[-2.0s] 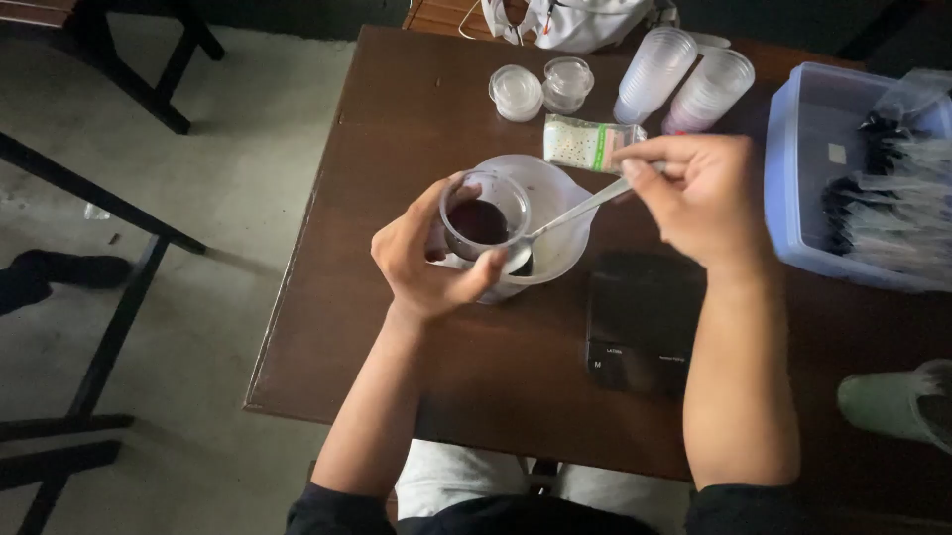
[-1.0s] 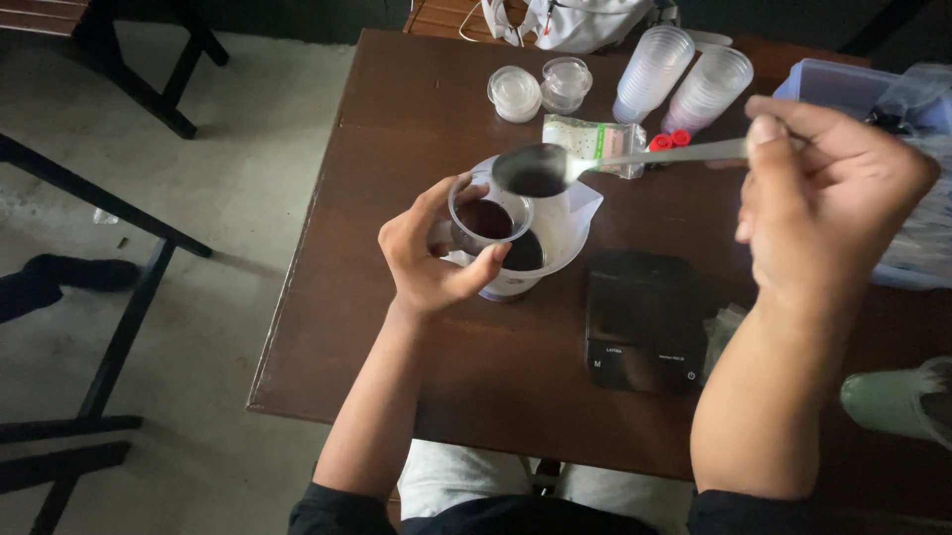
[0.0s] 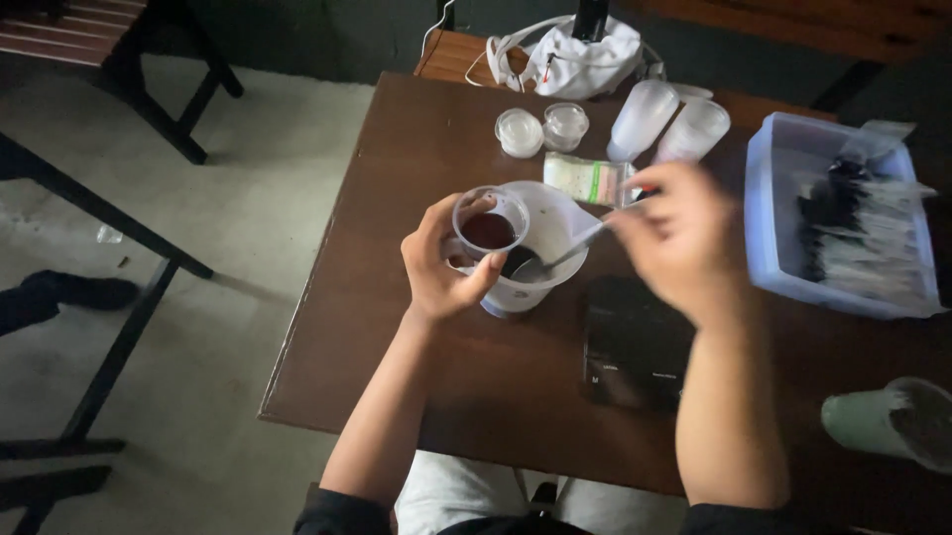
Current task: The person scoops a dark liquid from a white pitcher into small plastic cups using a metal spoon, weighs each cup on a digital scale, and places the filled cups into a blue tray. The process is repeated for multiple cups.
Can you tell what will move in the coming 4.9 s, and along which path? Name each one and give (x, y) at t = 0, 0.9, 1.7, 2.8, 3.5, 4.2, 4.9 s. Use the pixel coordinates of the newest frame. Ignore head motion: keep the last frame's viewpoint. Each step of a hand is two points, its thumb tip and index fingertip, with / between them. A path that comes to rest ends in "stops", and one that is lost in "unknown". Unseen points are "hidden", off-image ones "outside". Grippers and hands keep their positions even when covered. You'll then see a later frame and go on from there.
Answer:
metal spoon: (577, 247) (524, 236) stops
small clear plastic cup: (489, 223) (494, 225) (501, 227) (456, 258) (492, 240) (510, 237) (572, 303)
left hand: (510, 257)/(478, 197) (517, 266)/(484, 206) (516, 262)/(499, 216) (480, 279)/(468, 242) (509, 270)/(477, 223) (527, 268)/(494, 214) (594, 334)/(551, 269)
right hand: (613, 209)/(628, 180) (651, 412)/(690, 378) (819, 274)/(838, 256) (836, 187)/(816, 181) (885, 255)/(873, 255) (877, 235)/(883, 226) (564, 384)/(603, 255)

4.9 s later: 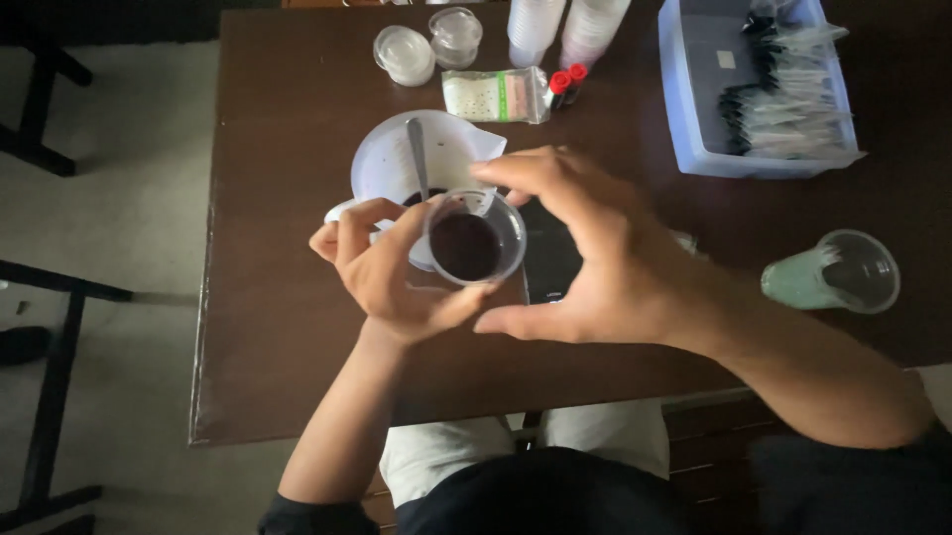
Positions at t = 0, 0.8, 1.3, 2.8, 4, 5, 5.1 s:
small clear plastic cup: (473, 238) (600, 204) (593, 222) (581, 147) (467, 140) (591, 160) (602, 199)
left hand: (505, 266)/(443, 205) (149, 152)/(206, 142) (234, 136)/(275, 160) (241, 133)/(271, 166) (241, 129)/(254, 180) (239, 132)/(275, 152) (242, 129)/(275, 154)
right hand: (480, 331)/(480, 174) (592, 244)/(594, 157) (601, 247)/(613, 166) (562, 194)/(586, 98) (478, 162)/(455, 93) (572, 201)/(585, 120) (586, 238)/(597, 161)

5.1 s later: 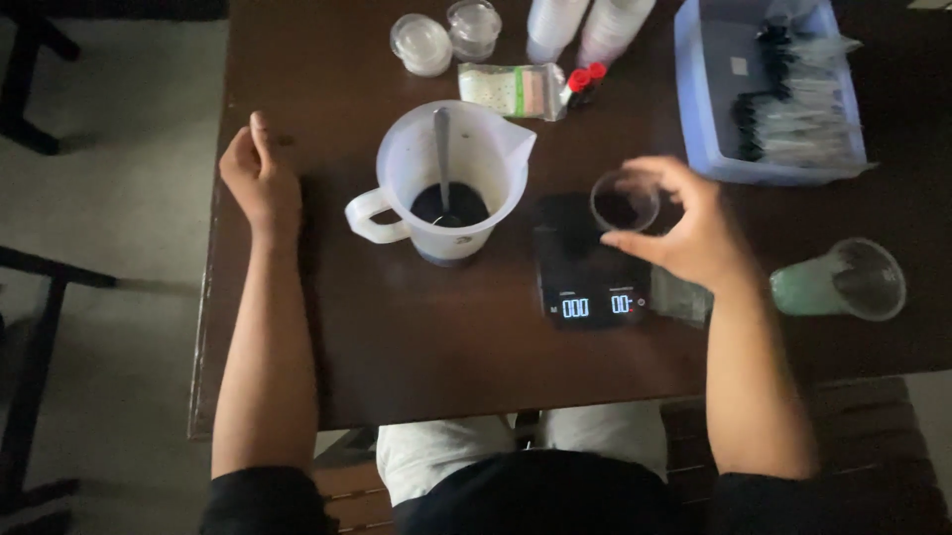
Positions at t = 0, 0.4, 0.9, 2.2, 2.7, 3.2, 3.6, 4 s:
small clear plastic cup: (625, 202) (608, 231) stops
small clear zip bag: hidden hidden hidden (677, 271) (729, 283) (667, 382) (625, 388) (605, 364)
left hand: (256, 115)/(287, 143) (255, 113)/(294, 143) (253, 118)/(288, 152) (253, 120)/(286, 156) (248, 121)/(283, 155) (604, 357)/(586, 369) (619, 386)/(611, 382) (606, 350)/(590, 344)
right hand: (607, 240)/(622, 163) (598, 274)/(630, 189) (702, 273)/(710, 249) (683, 261)/(692, 262) (726, 296)/(742, 294) (666, 383)/(674, 376) (623, 363)/(639, 381) (625, 376)/(625, 378)

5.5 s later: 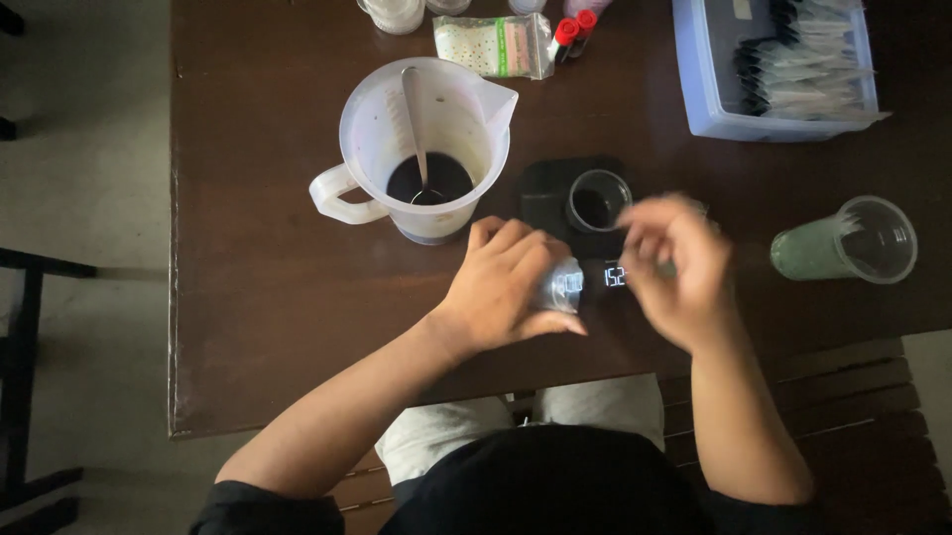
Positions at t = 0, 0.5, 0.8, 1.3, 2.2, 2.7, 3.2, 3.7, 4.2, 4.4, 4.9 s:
small clear plastic cup: (599, 202) (608, 204) (612, 250) (597, 259) (573, 266) (565, 265) (620, 206) (610, 202) stops
small clear zip bag: (561, 287) (547, 271) (551, 268) (551, 267) (543, 268) (543, 269) (542, 264) (536, 275) (559, 275) (565, 277) (568, 280)
left hand: (579, 340)/(565, 263) (562, 324)/(550, 246) (570, 323)/(550, 244) (579, 318)/(547, 240) (572, 312)/(546, 234) (568, 315)/(549, 234) (572, 318)/(538, 244) (573, 323)/(527, 257) (552, 278)/(551, 266) (558, 278)/(559, 268) (564, 283)/(564, 281)
right hand: (613, 253)/(619, 227) (586, 235)/(615, 169) (597, 282)/(623, 201) (591, 283)/(595, 215) (587, 285)/(548, 218) (586, 288)/(517, 221) (601, 246)/(625, 166) (567, 293)/(587, 255) (580, 277)/(581, 280) (587, 277)/(588, 286) (576, 277)/(574, 284)

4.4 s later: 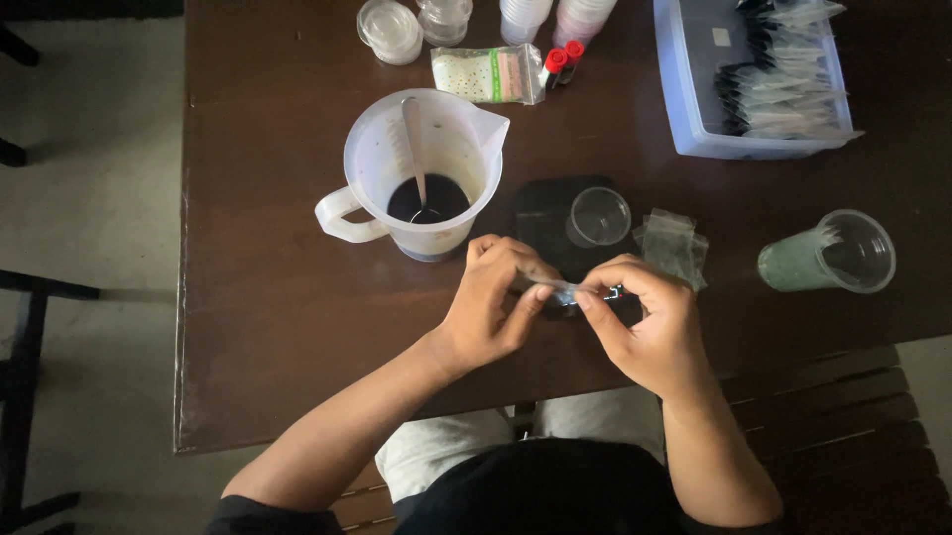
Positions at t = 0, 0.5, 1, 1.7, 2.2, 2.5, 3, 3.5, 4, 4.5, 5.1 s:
small clear plastic cup: (598, 217) (598, 217) (598, 217) (598, 217) (598, 217) (598, 217) (598, 217) (598, 217) (608, 220) (623, 232) (358, 166)
small clear zip bag: (556, 291) (559, 293) (572, 306) (575, 311) (692, 223) (796, 29) (780, 56) (772, 72) (810, 69) (810, 69) hidden
left hand: (549, 292)/(551, 283) (555, 297)/(556, 295) (556, 307)/(563, 305) (559, 305)/(567, 311) (562, 346)/(559, 302) (572, 340)/(558, 315) (576, 338)/(559, 317) (585, 294)/(576, 285) (641, 269)/(611, 183) (646, 261)/(630, 186) (433, 193)/(360, 117)
right hand: (577, 291)/(578, 300) (566, 291)/(565, 298) (584, 295)/(579, 315) (587, 303)/(581, 315) (720, 195)/(710, 198) (826, 27)/(812, 24) (785, 53)/(784, 44) (777, 84)/(771, 86) (815, 87)/(818, 37) (900, 137)/(924, 56) (499, 145)/(507, 71)

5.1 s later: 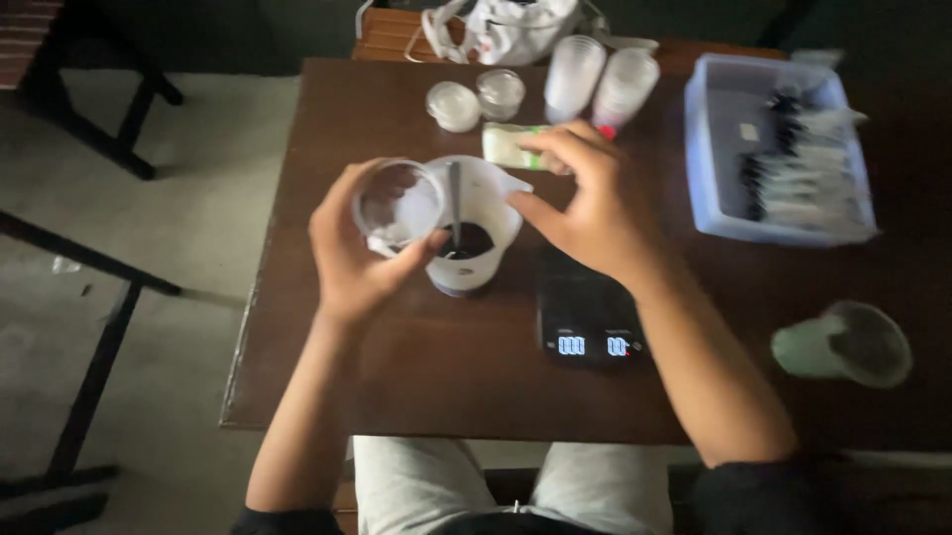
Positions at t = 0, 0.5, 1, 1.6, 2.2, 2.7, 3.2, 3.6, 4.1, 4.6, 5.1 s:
metal spoon: (455, 208) (474, 191) (505, 186) (492, 215) (516, 194) (539, 151) (534, 151) (502, 179) (562, 156) (472, 204) (484, 210)
small clear plastic cup: (399, 205) (405, 182) (408, 188) (416, 214) (385, 196) (394, 201) (405, 202) stops
left hand: (449, 230)/(405, 171) (453, 197)/(406, 150) (450, 200)/(414, 168) (459, 224)/(407, 199) (427, 208)/(386, 173) (427, 216)/(383, 163) (433, 218)/(393, 163) (435, 219)/(396, 169) (434, 220)/(394, 166) (434, 224)/(401, 185) (437, 227)/(399, 180)
right hand: (511, 201)/(522, 147) (481, 160)/(483, 152) (521, 168)/(506, 166) (512, 184)/(505, 186) (561, 144)/(553, 143) (609, 117)/(604, 113) (621, 121)/(617, 122) (576, 163)/(579, 157) (628, 123)/(630, 126) (482, 189)/(475, 190) (504, 172)/(494, 180)

